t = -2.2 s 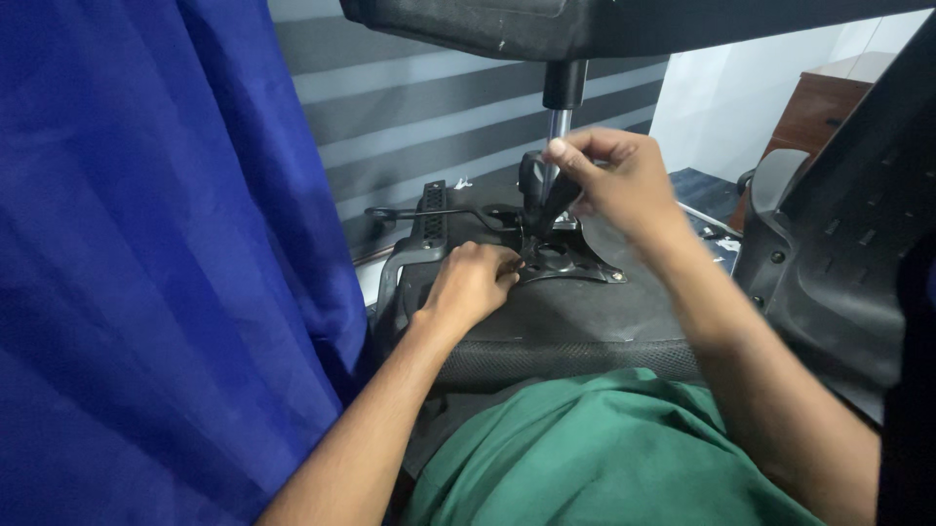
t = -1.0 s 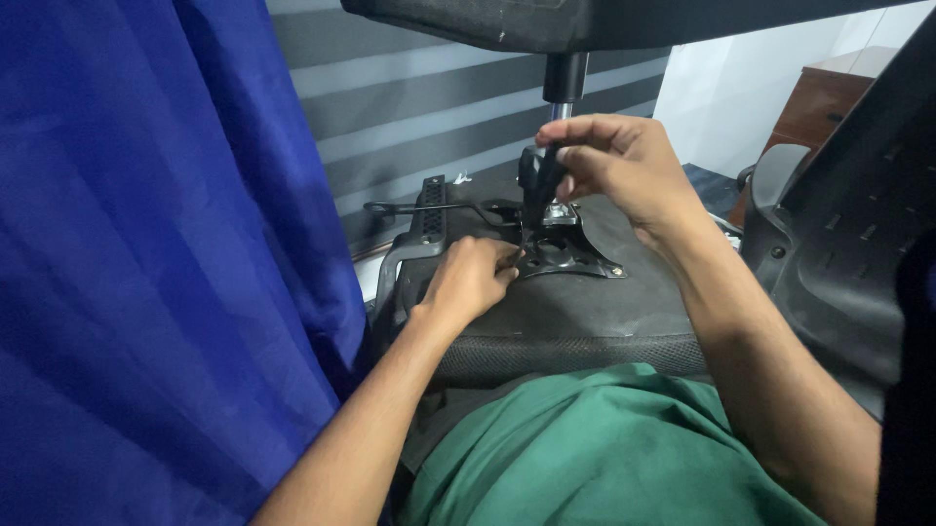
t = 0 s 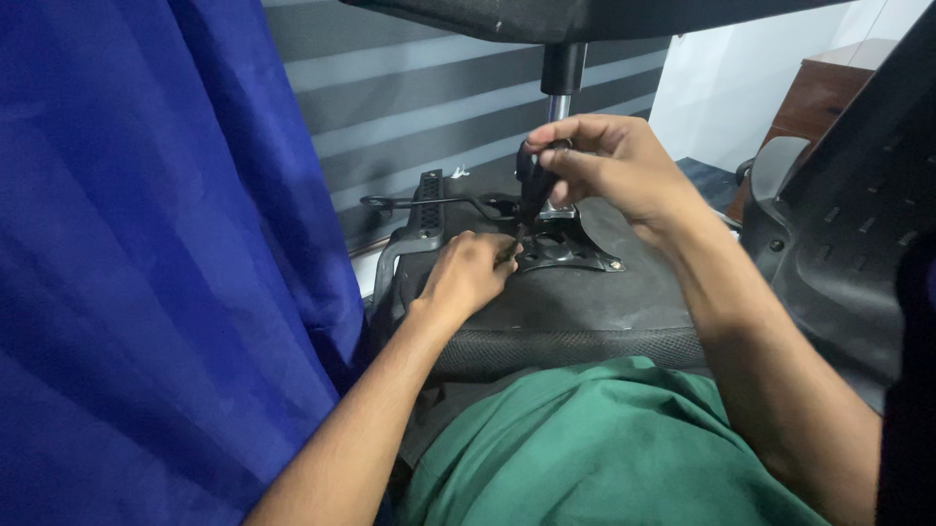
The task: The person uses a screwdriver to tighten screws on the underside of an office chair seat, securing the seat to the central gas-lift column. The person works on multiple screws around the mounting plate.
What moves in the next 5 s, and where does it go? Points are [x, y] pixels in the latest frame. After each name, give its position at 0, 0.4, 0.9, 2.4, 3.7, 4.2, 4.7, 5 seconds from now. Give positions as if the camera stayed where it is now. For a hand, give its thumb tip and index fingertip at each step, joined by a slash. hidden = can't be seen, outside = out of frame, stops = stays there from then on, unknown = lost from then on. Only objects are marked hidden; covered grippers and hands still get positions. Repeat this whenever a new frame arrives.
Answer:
right hand: [545, 154]/[531, 141] [540, 158]/[559, 148] [529, 163]/[571, 157] [544, 152]/[559, 118] [548, 141]/[558, 126] [545, 143]/[547, 112] [532, 145]/[536, 102] [515, 145]/[531, 125]

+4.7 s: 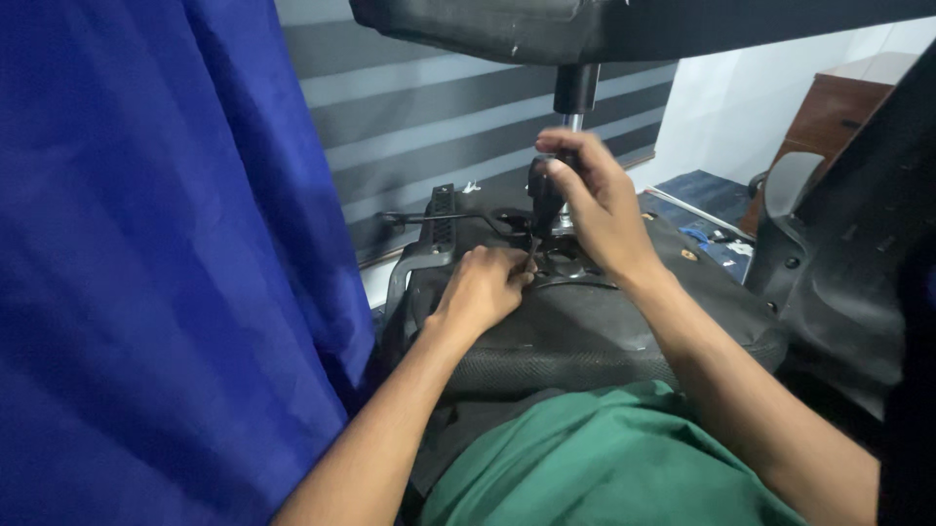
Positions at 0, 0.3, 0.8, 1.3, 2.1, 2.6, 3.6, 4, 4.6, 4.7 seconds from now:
right hand: [546, 165]/[550, 124] [529, 165]/[545, 146] [523, 158]/[547, 149] [518, 176]/[537, 148] [561, 160]/[559, 145] [532, 171]/[553, 142] [562, 153]/[561, 127] [557, 159]/[560, 132] [534, 172]/[544, 133] [532, 171]/[547, 137]

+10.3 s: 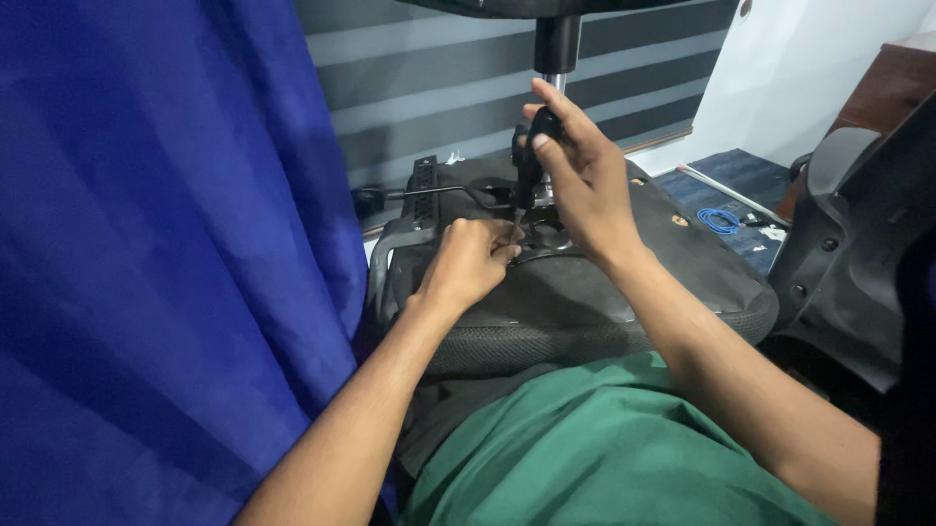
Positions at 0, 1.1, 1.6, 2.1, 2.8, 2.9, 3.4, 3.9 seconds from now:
black-handled screwdriver: [531, 169] [533, 178] [537, 187] [536, 188] [540, 173] [538, 177] [531, 178] [542, 185]
right hand: [527, 144]/[539, 89] [524, 143]/[546, 107] [515, 145]/[534, 122] [547, 139]/[548, 107] [553, 137]/[568, 124] [542, 141]/[566, 119] [532, 152]/[558, 114] [524, 157]/[567, 127]

